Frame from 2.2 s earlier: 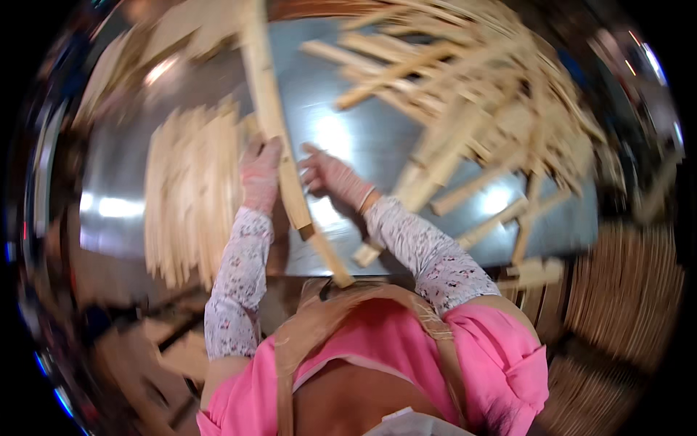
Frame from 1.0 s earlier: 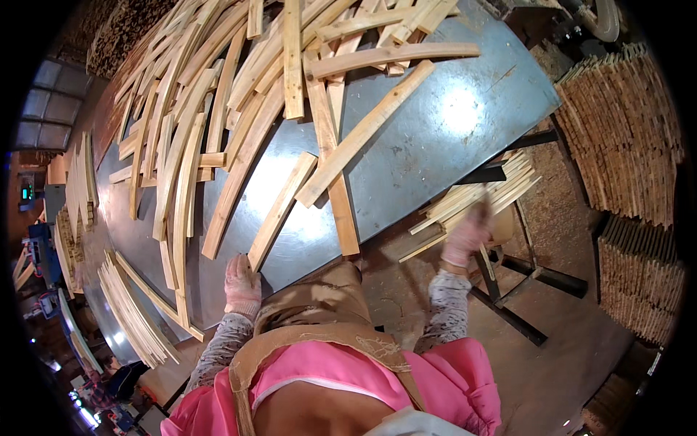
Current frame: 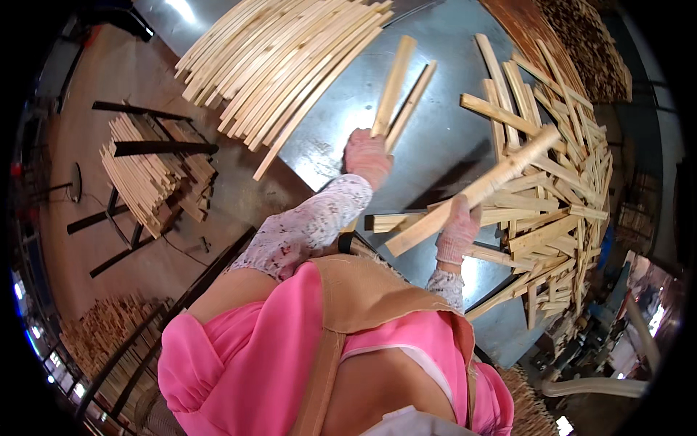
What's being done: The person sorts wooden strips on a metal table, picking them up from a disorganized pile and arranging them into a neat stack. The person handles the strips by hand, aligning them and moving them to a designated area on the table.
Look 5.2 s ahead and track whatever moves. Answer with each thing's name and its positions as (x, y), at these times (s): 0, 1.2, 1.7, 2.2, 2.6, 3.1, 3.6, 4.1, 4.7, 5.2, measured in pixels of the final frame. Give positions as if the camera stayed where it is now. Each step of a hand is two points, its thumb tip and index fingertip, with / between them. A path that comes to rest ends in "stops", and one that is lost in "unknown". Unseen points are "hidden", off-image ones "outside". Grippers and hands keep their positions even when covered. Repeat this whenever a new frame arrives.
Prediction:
wide wooden strip: (474, 191) outside outside outside hidden hidden hidden hidden hidden hidden
golden wooden strip: (512, 119) (512, 119) (505, 112) (337, 75) (358, 63) hidden hidden hidden hidden hidden
pale wooden strip: hidden hidden hidden hidden (497, 107) (442, 364) (435, 345) hidden hidden hidden
long wooden strip: hidden hidden hidden hidden hidden (423, 150) (375, 133) (331, 74) (328, 91) hidden
flat wooden strip: hidden hidden hidden hidden hidden hidden hidden (454, 164) (484, 183) (369, 74)
long golden wooden strip: hidden hidden hidden hidden hidden hidden hidden (442, 191) (456, 215) (359, 101)
left hand: (387, 159)/(378, 144) (218, 65)/(209, 47) (231, 58)/(212, 47) (221, 54)/(209, 42) (402, 143)/(404, 116) (480, 168)/(483, 144) (436, 135)/(453, 125) (301, 131)/(287, 120) (446, 204)/(437, 193) (338, 127)/(329, 127)
right hand: (458, 196)/(462, 197) (449, 124)/(448, 123) (476, 106)/(470, 113) (280, 147)/(304, 129) (409, 129)/(421, 125) (441, 365)/(439, 364) (427, 342)/(425, 341) (481, 338)/(485, 339) (451, 208)/(459, 210) (335, 123)/(341, 109)

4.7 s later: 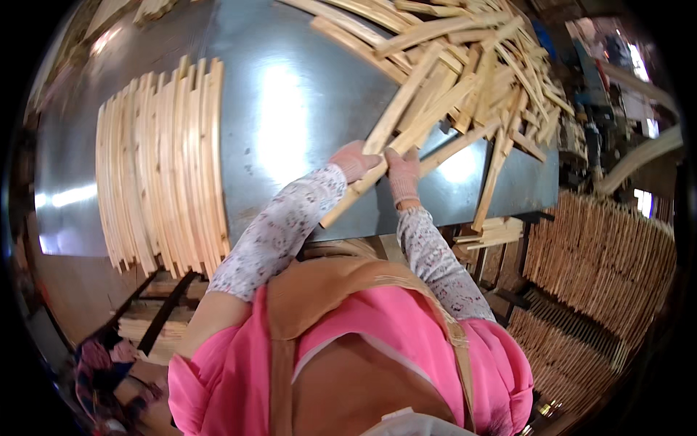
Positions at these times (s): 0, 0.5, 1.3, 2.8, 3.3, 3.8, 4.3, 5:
flat wooden strip: (401, 100) (232, 117) (132, 173) (126, 202) (126, 202) hidden hidden hidden
long golden wooden strip: (401, 147) (245, 144) (222, 150) (222, 150) hidden hidden hidden hidden
tan wooden strip: hidden hidden hidden (275, 128) (222, 166) (220, 157) (220, 157) hidden
long pale wooden strips: hidden hidden hidden hidden hidden (460, 154) (407, 179) (245, 142)
left hand: (380, 155)/(368, 150) (245, 191)/(243, 191) (143, 210)/(119, 209) (282, 163)/(263, 168) (247, 207)/(221, 184) (371, 127)/(366, 105) (412, 204)/(409, 204) (258, 198)/(232, 170)
right hand: (389, 150)/(399, 144) (244, 181)/(238, 166) (347, 108)/(356, 90) (301, 146)/(302, 134) (341, 131)/(344, 108) (464, 218)/(471, 189) (441, 253)/(434, 237) (415, 149)/(426, 129)

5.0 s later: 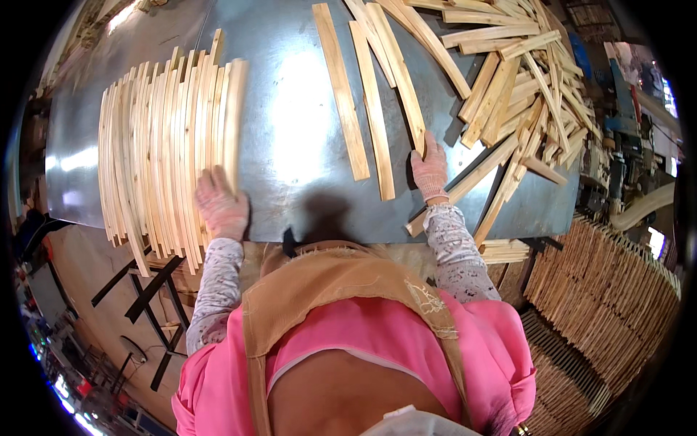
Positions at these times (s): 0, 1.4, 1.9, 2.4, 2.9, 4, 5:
long pale wooden strips: (230, 136) (230, 159) (230, 159) (230, 159) (230, 159) hidden hidden
bunch of wooden strips: (399, 78) (299, 106) (250, 115) (259, 112) (273, 118) (196, 140) (208, 127)
slim pale wooden strip: hidden (372, 107) (372, 107) (372, 107) (372, 107) (369, 97) (222, 136)
reddish wooden strip: hidden (366, 22) (366, 22) (384, 40) (330, 115) (196, 149) hidden
left hand: (240, 192)/(217, 163) (310, 161)/(282, 145) (274, 197)/(247, 172) (277, 206)/(262, 181) (288, 201)/(261, 172) (176, 198)/(217, 170) (219, 185)/(211, 169)
right hand: (416, 152)/(430, 131) (300, 198)/(315, 167) (352, 98)/(358, 88) (419, 79)/(401, 88) (344, 184)/(350, 165) (365, 143)/(384, 123) (215, 173)/(233, 135)

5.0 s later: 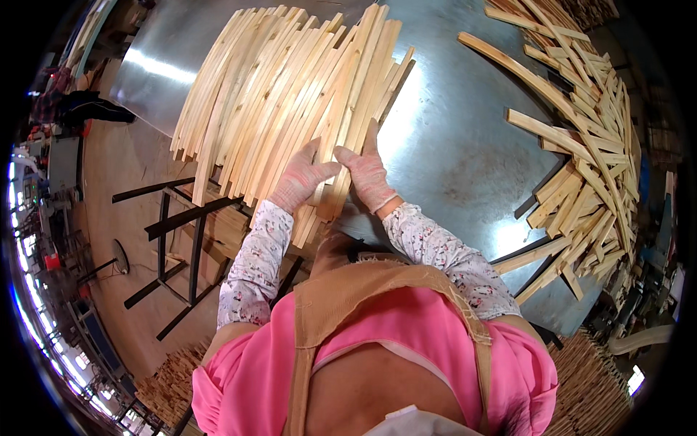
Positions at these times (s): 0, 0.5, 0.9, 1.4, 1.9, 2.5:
bunch of wooden strips: (348, 104) (337, 101) (344, 89) (330, 88) (333, 93) (395, 90)
slim pale wooden strip: (363, 120) (381, 116) (369, 96) outside outside hidden
knotty tan wooden strip: (512, 65) (512, 65) (512, 65) (512, 65) outside (452, 135)
left hand: (337, 162)/(327, 142) (324, 162)/(325, 139) (335, 171)/(318, 140) (311, 182)/(306, 158) (308, 181)/(307, 159) (376, 189)/(369, 164)
right hand: (338, 149)/(364, 123) (359, 153)/(383, 126) (338, 137)/(353, 122) (414, 2)/(419, 2) (400, 16)/(407, 4) (438, 191)/(445, 178)

